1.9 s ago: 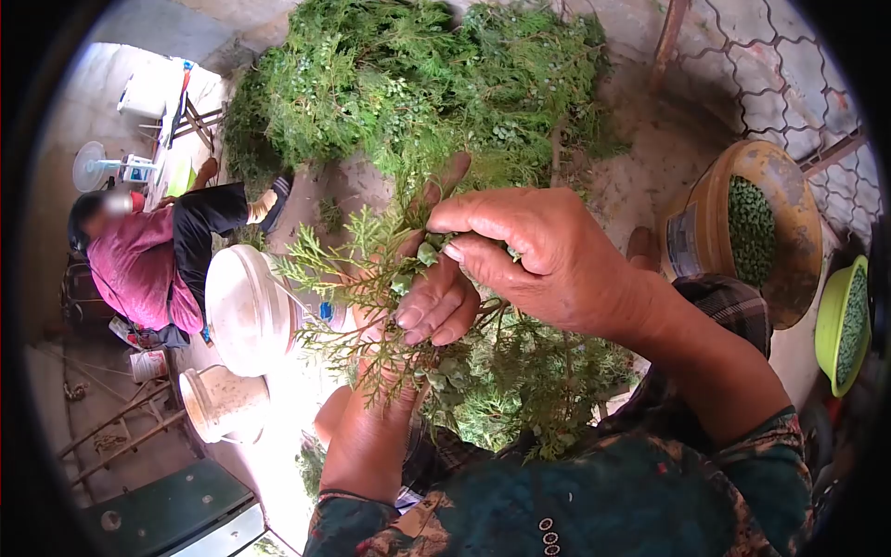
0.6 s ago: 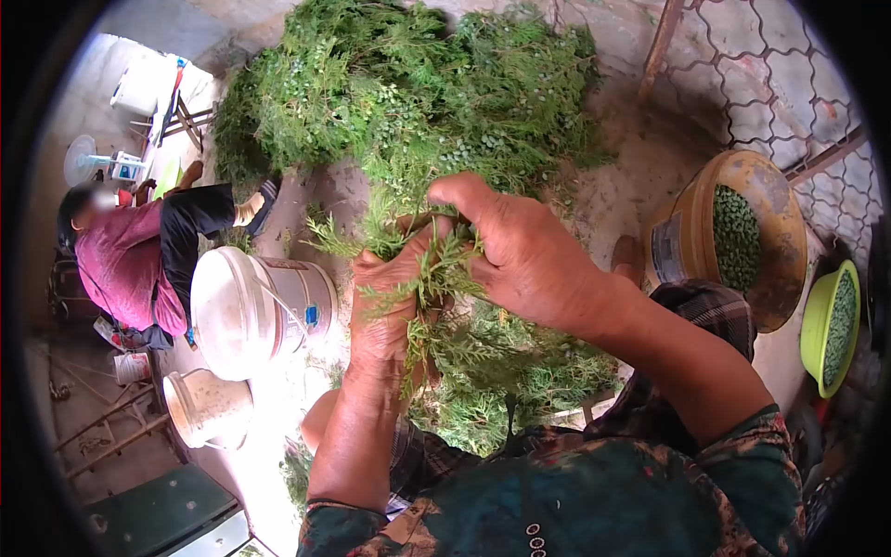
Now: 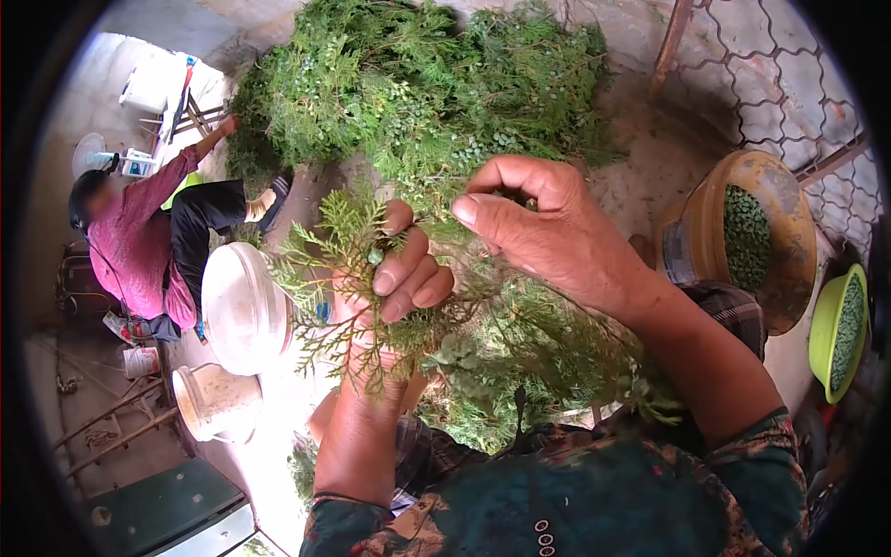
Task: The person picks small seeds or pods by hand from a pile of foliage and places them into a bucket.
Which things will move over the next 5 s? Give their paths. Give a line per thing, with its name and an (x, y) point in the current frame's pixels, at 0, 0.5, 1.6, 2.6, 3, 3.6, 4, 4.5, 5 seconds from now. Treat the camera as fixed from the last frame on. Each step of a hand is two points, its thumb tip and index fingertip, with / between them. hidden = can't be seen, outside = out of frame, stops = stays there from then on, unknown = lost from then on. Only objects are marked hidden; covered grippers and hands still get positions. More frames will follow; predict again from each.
green cypress branch: (390, 299) (389, 291) (394, 282) (401, 301) (406, 295) (437, 309) (409, 294) (421, 296) (417, 289)
handful of green seed pods: (518, 202) (477, 238) (478, 231) (506, 252) (500, 235) (485, 238) (575, 155) (478, 253) (535, 190)
left hand: (367, 222)/(390, 226) (374, 218)/(435, 181) (375, 216)/(410, 179) (379, 265)/(417, 268) (391, 270)/(444, 198) (456, 265)/(442, 195) (391, 219)/(431, 230) (412, 216)/(438, 238) (386, 216)/(431, 203)
right hand: (470, 216)/(468, 220) (439, 249)/(433, 248) (436, 239)/(433, 242) (466, 190)/(448, 221) (456, 232)/(437, 250) (444, 257)/(448, 250) (555, 111)/(532, 128) (446, 255)/(456, 242) (518, 133)/(493, 152)

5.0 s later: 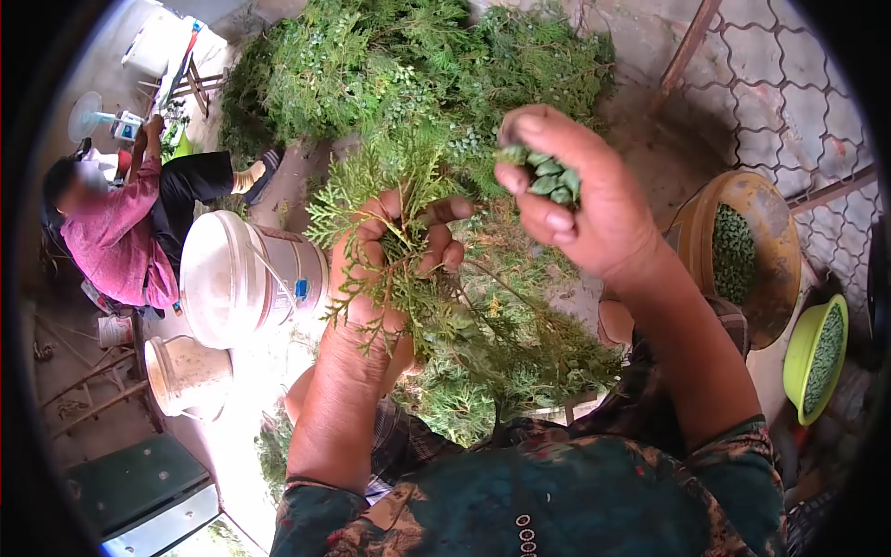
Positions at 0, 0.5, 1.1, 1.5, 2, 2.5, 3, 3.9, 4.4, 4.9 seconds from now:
green cypress branch: (415, 265) (423, 260) (399, 242) (399, 198) (398, 153) (359, 193) (398, 123) (425, 143) (421, 145) (420, 154)
handful of green seed pods: (548, 177) (482, 216) (562, 149) hidden hidden hidden hidden hidden hidden hidden
handful of green seed pods: hidden hidden hidden hidden hidden hidden hidden hidden (443, 160) (583, 119)
left hand: (393, 186)/(438, 181) (421, 182)/(462, 174) (353, 178)/(394, 167) (343, 180)/(368, 170) (370, 160)/(375, 154) (336, 176)/(348, 164) (398, 148)/(392, 162) (474, 162)/(467, 187) (452, 185)/(453, 197) (401, 139)/(394, 162)
right hand: (539, 120)/(511, 135) (445, 223)/(436, 228) (556, 98)/(547, 118) (814, 239)/(835, 187) (661, 149)/(652, 104) (390, 247)/(385, 215) (448, 159)/(445, 160) (494, 139)/(507, 88) (438, 168)/(441, 141) (574, 45)/(564, 70)

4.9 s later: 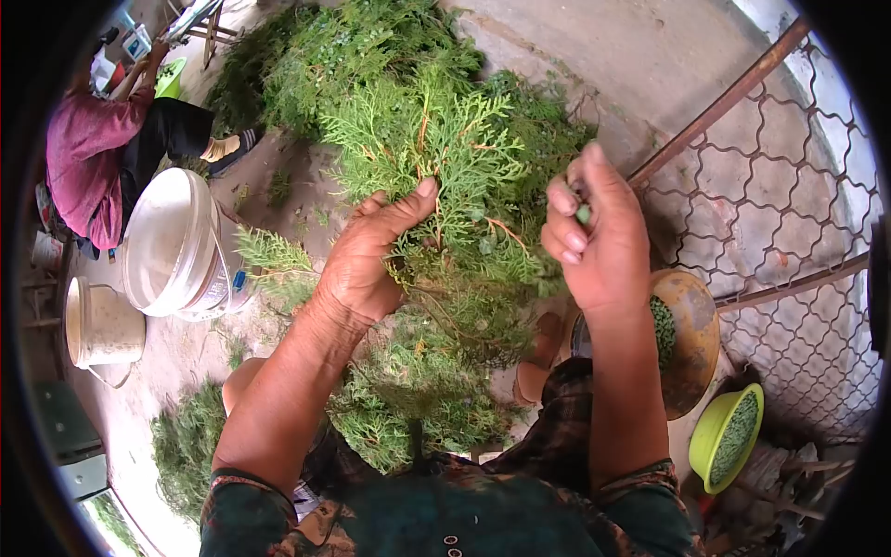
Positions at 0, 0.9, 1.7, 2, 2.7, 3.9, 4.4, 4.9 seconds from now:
green cypress branch: (434, 195) (448, 191) (438, 209) (439, 209) (431, 205) (411, 193) (414, 194) (404, 193)
handful of green seed pods: (582, 213) hidden hidden hidden (577, 223) (560, 243) hidden hidden
left hand: (438, 180)/(399, 192) (419, 165)/(440, 183) (459, 245)/(465, 229) (454, 237)/(448, 243) (454, 231)/(452, 204) (403, 193)/(409, 191) (436, 200)/(425, 190) (414, 205)/(406, 204)
right hand: (596, 158)/(582, 173) (496, 239)/(503, 208) (540, 204)/(527, 204) (489, 242)/(476, 228) (572, 195)/(566, 192) (556, 193)/(541, 194) (494, 219)/(492, 207) (492, 232)/(474, 228)

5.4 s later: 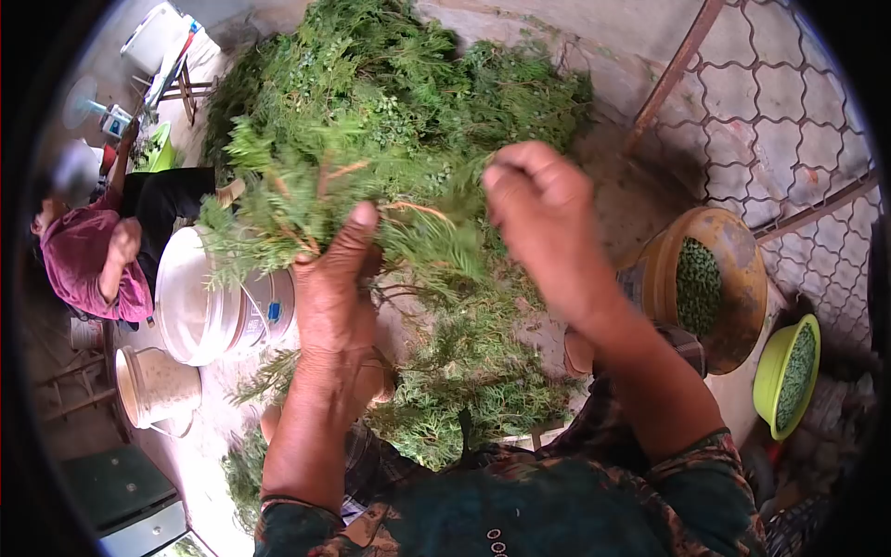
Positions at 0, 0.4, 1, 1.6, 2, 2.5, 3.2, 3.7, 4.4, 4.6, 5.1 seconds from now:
green cypress branch: (348, 216) (347, 215) (404, 221) (394, 226) (388, 218) (391, 214) (384, 223) (357, 205) (345, 215) (340, 219) (356, 218)
handful of green seed pods: hidden hidden hidden (543, 183) hidden hidden hidden hidden (422, 227) (429, 238) (447, 264)
left hand: (374, 204)/(362, 198) (348, 212)/(349, 204) (468, 253)/(461, 268) (418, 254)/(424, 251) (385, 238)/(389, 232) (377, 219)/(378, 221) (400, 249)/(406, 232) (392, 213)/(396, 221) (352, 219)/(369, 222) (369, 223)/(378, 235) (368, 227)/(389, 230)
right hand: (491, 174)/(485, 175) (496, 180)/(488, 194) (467, 185)/(461, 185) (543, 122)/(531, 160) (500, 190)/(497, 192) (456, 237)/(455, 220) (445, 232)/(451, 249) (421, 220)/(438, 243) (401, 235)/(394, 237) (406, 236)/(388, 236) (427, 224)/(417, 249)

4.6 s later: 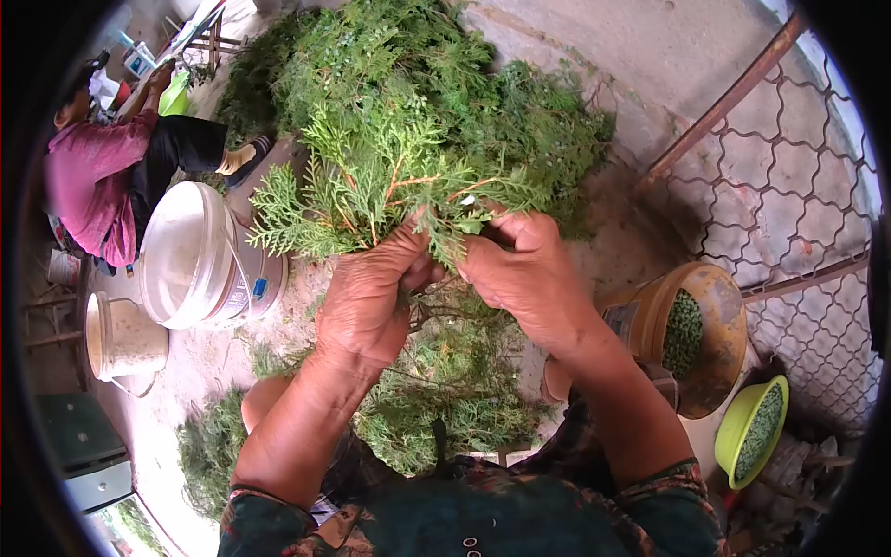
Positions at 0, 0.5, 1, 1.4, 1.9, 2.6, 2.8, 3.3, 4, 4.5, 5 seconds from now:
green cypress branch: (390, 209) (405, 211) (412, 213) (366, 208) (416, 224) (438, 224) (438, 219) (438, 226) (434, 227) (443, 236) (441, 226)
handful of green seed pods: (483, 249) (493, 278) (497, 252) (501, 230) (556, 249) (517, 264) (530, 261) (510, 280) (531, 249) stops
left hand: (418, 220)/(422, 234) (412, 223)/(430, 230) (413, 225)/(425, 237) (347, 191)/(348, 194) (410, 214)/(402, 230) (504, 255)/(493, 236) (488, 240)/(488, 238) (504, 241)/(496, 230) (476, 241)/(475, 229) (494, 253)/(496, 244) (508, 242)/(516, 233)
right hand: (461, 242)/(439, 238) (482, 235)/(465, 257) (476, 221)/(475, 236) (480, 247)/(474, 234) (567, 199)/(536, 217) (521, 225)/(517, 200) (539, 207)/(511, 223) (519, 221)/(508, 236) (541, 205)/(515, 218) (526, 210)/(516, 200) (540, 213)/(529, 228)

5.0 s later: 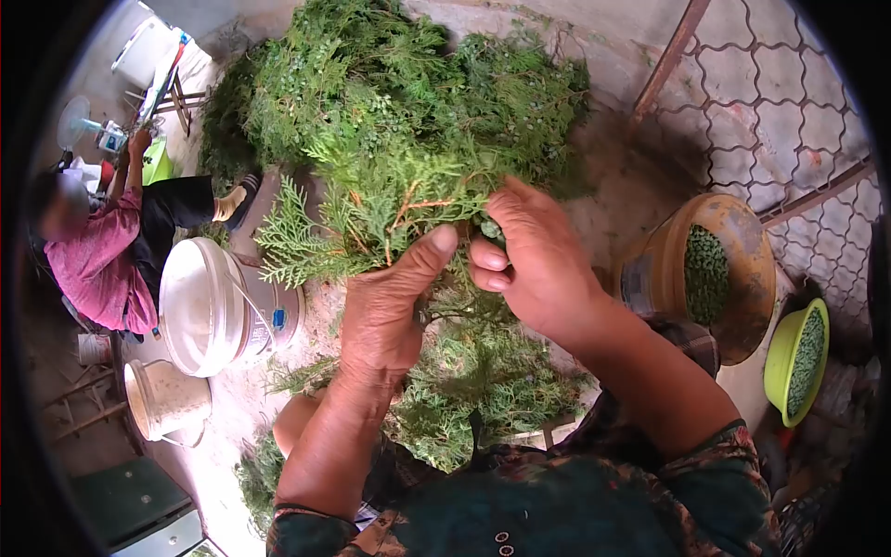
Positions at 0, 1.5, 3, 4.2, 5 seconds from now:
handful of green seed pods: (491, 230) (482, 241) (568, 201) hidden hidden
left hand: (448, 229)/(464, 215) (447, 230)/(446, 227) (382, 214)/(399, 232) (378, 214)/(383, 219) (372, 230)/(365, 255)
right hand: (489, 186)/(482, 205) (486, 200)/(476, 215) (561, 146)/(547, 167) (482, 267)/(454, 239) (486, 200)/(480, 206)

